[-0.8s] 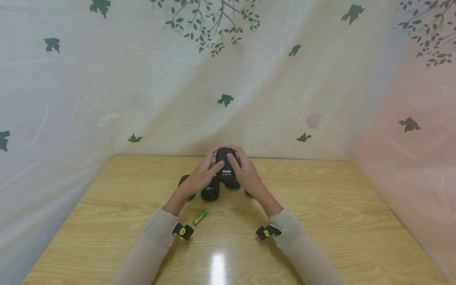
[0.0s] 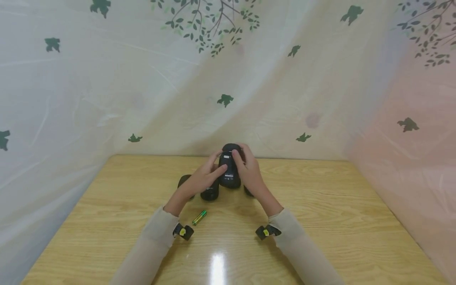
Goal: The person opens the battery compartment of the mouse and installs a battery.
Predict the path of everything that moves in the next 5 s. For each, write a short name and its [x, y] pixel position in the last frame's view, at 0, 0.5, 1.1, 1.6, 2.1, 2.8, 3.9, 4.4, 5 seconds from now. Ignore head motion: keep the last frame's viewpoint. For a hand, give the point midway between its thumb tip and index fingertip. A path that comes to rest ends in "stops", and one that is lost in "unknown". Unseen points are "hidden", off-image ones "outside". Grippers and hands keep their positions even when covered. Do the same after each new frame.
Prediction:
black wireless mouse: [228, 169] [228, 169] [219, 160] stops
curved black battery cover: [232, 148] [237, 146] [239, 152] [229, 196] [230, 202] [228, 203] hidden hidden hidden
left hand: [228, 157] [228, 158] [218, 150] stops
right hand: [233, 148] [236, 149] [239, 153] [231, 195] [232, 203] [232, 204] [212, 206] [203, 215] [199, 223]

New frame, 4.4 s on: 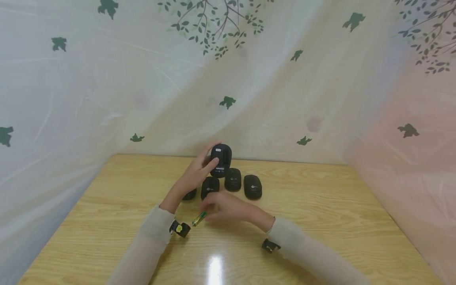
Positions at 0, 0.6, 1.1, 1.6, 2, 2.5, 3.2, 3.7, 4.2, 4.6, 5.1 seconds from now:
green and yellow AA battery: [199, 219] [200, 221] [203, 226] [203, 227] [202, 222] [207, 197] [224, 173] [228, 160] stops
right hand: [204, 216] [199, 224] [201, 226] [205, 228] [204, 223] [210, 199] [221, 169] [229, 155] [229, 154] [229, 154] [229, 150]

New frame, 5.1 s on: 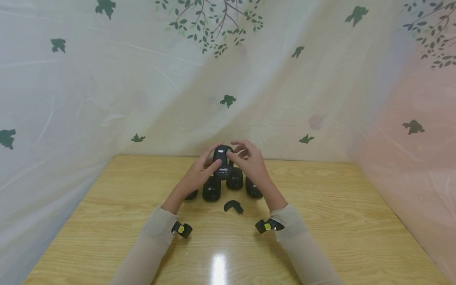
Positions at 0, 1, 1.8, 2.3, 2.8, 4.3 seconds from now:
right hand: [229, 149] [228, 152] [229, 155] [229, 155] [229, 155] [235, 202]

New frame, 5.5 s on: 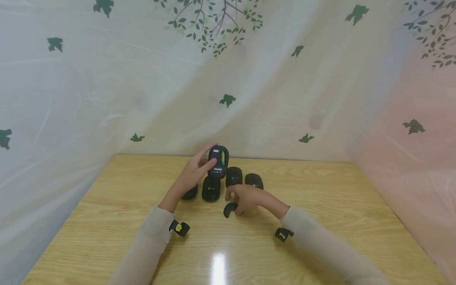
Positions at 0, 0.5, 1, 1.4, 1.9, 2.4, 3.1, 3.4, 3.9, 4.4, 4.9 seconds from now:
black wireless mouse: [219, 162] [219, 162] [220, 163] [221, 164] [222, 166] [225, 168] [228, 170] [228, 170] [227, 168] [225, 164] [225, 165]
curved black battery cover: [230, 208] [230, 207] [232, 202] [235, 189] [236, 161] [233, 154] [233, 154] [231, 155] [229, 155] [227, 152] [226, 153]
green and yellow AA battery: [223, 159] [223, 159] [224, 160] [226, 162] [227, 165] [230, 168] [232, 171] [232, 171] hidden hidden hidden
left hand: [217, 152] [219, 152] [219, 153] [221, 154] [223, 155] [226, 158] [227, 160] [227, 160] [226, 157] stops
right hand: [233, 207] [232, 211] [231, 204] [234, 190] [234, 163] [234, 155] [233, 154] [232, 154] [230, 154] stops

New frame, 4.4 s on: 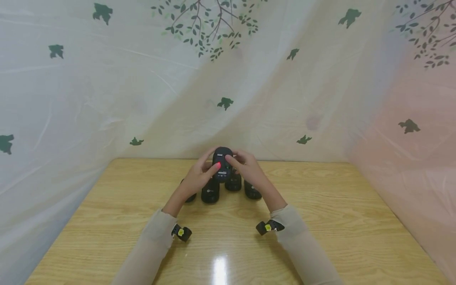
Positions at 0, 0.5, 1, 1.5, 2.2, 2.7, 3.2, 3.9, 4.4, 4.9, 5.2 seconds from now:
black wireless mouse: [223, 165] [223, 166] [223, 166] [223, 166] [223, 166] [224, 166] [226, 167] [226, 168] [225, 166] [233, 164] [239, 165]
curved black battery cover: [224, 154] [224, 154] [224, 155] [223, 155] [224, 155] [224, 155] [226, 157] [226, 157] [226, 156] [233, 156] hidden
left hand: [221, 156] [221, 157] [221, 156] [221, 156] [222, 156] [222, 156] [225, 158] [225, 158] [224, 156] [230, 160] [236, 163]
right hand: [226, 155] [226, 157] [225, 157] [225, 160] [226, 161] [226, 160] [229, 156] [230, 159] [230, 165] [238, 162] [243, 164]

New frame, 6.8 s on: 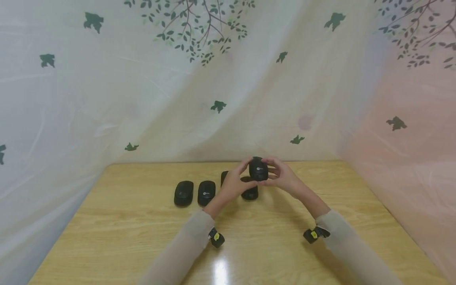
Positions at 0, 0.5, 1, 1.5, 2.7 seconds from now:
black wireless mouse: [259, 169] [264, 172] [269, 182] [269, 187] [270, 189]
left hand: [256, 170] [261, 173] [267, 182] [267, 187] [267, 187]
right hand: [262, 171] [265, 174] [271, 182] [272, 187] [272, 191]

